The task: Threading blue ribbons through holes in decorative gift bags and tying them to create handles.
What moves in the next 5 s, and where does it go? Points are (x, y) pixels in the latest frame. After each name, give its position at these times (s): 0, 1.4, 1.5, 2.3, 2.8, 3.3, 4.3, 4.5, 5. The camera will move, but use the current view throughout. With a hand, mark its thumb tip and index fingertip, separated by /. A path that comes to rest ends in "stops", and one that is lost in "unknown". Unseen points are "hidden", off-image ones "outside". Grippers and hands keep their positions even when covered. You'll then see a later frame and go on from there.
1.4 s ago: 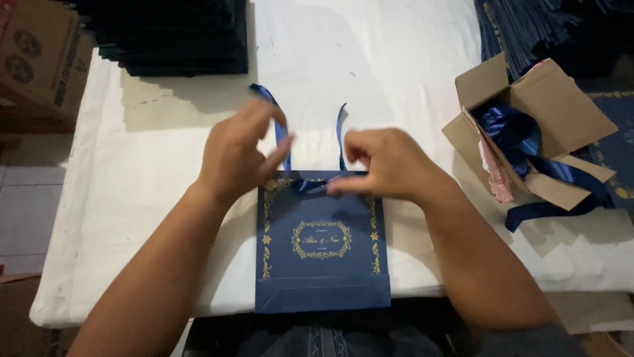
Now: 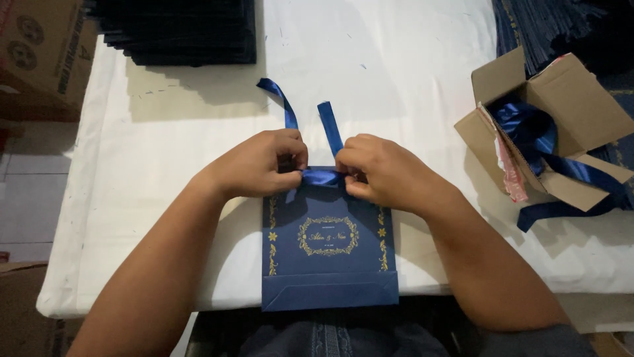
navy gift bag with gold print: (329, 238) (335, 248) (335, 248) (335, 236) (347, 239) (346, 240) (346, 240) (346, 240) (338, 236)
blue satin ribbon: (322, 178) (332, 188) (333, 189) (337, 179) (343, 181) (337, 127) (338, 132) (337, 133) (330, 135)
left hand: (302, 177)/(299, 177) (318, 141)/(317, 144) (308, 129)/(287, 138) (322, 97)/(321, 95) (320, 93)/(325, 90) (338, 101)/(344, 96) (328, 110)/(332, 101) (330, 113)/(333, 107) (319, 83)/(325, 83)
right hand: (346, 177)/(346, 176) (350, 116)/(358, 119) (344, 123)/(354, 124) (346, 111)/(345, 107) (347, 94)/(347, 96) (350, 94)/(350, 88) (332, 110)/(330, 113) (331, 114)/(328, 116) (328, 130)/(324, 126)

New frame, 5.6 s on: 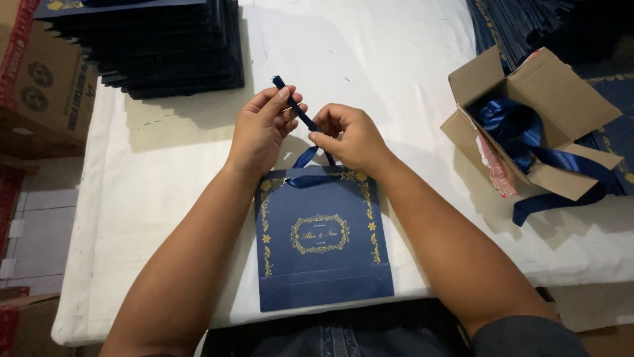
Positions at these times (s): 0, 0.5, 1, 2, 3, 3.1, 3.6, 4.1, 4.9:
navy gift bag with gold print: (322, 237) (320, 227) (325, 205) (321, 196) (304, 206) (305, 205) (307, 203) (307, 203) (312, 200)
blue satin ribbon: (315, 134) (310, 133) (306, 123) (311, 114) (297, 125) (302, 123) (305, 123) stops
left hand: (287, 90)/(293, 90) (273, 88)/(277, 91) (280, 87)/(282, 91) (301, 108)/(291, 66) (293, 128)/(275, 55) (298, 124)/(273, 55) (302, 123)/(284, 61) (300, 122)/(294, 71) (292, 105)/(287, 78)
right hand: (312, 136)/(314, 130) (312, 141)/(309, 125) (324, 120)/(314, 129) (301, 95)/(320, 123) (305, 129)/(305, 129) (310, 126)/(308, 126) (311, 128)/(315, 134) (310, 130)/(312, 134) (314, 120)/(313, 118)

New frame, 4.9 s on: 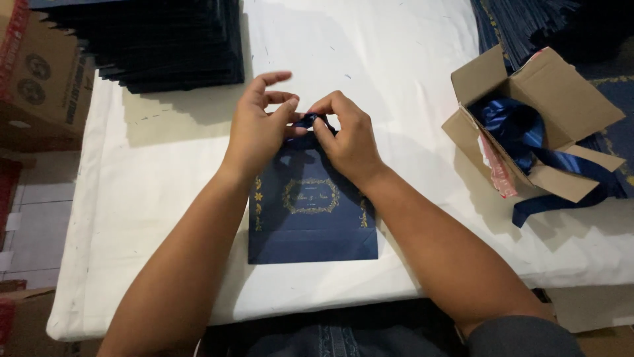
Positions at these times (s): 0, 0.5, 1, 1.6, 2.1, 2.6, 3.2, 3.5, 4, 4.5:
blue satin ribbon: (309, 122) (314, 121) (308, 113) (316, 111) (315, 107) (326, 101) (317, 118) (324, 123) (326, 119) (327, 115)
left hand: (292, 102)/(288, 75) (313, 109)/(313, 104) (298, 100)/(303, 102) (305, 101)/(311, 100) (299, 97)/(303, 69) (327, 116)/(330, 115) (329, 119)/(328, 101) (326, 117)/(330, 114) stops
right hand: (315, 118)/(313, 115) (322, 113)/(323, 111) (317, 113)/(314, 111) (322, 111)/(315, 112) (316, 112)/(313, 119) (321, 106)/(319, 107) (323, 103)/(322, 100) (319, 105)/(325, 106) (327, 102)/(334, 103) (331, 96)/(333, 95)

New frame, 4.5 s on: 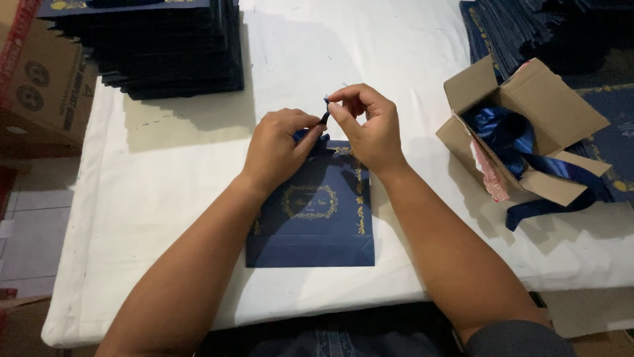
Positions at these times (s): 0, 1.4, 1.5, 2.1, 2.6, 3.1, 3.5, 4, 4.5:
navy gift bag with gold print: (310, 203) (310, 204) (310, 204) (314, 202) (377, 255) (385, 287) (372, 288) (366, 235) (345, 180)
blue satin ribbon: (324, 121) (326, 125) (326, 126) (331, 104) (437, 250) (368, 318) (354, 310) (347, 186) (344, 125)
left hand: (320, 126)/(322, 122) (320, 132)/(324, 130) (322, 132)/(325, 129) (309, 129)/(298, 130) (321, 291)/(310, 288) (323, 356)/(338, 340) (326, 335)/(327, 327) (314, 243)/(293, 194) (303, 163)/(303, 143)
right hand: (328, 103)/(329, 102) (326, 119)/(328, 112) (328, 119)/(330, 112) (355, 81)/(355, 77) (478, 192)/(566, 152) outside/(367, 271) outside/(406, 284) (437, 229)/(524, 163) (383, 151)/(382, 145)

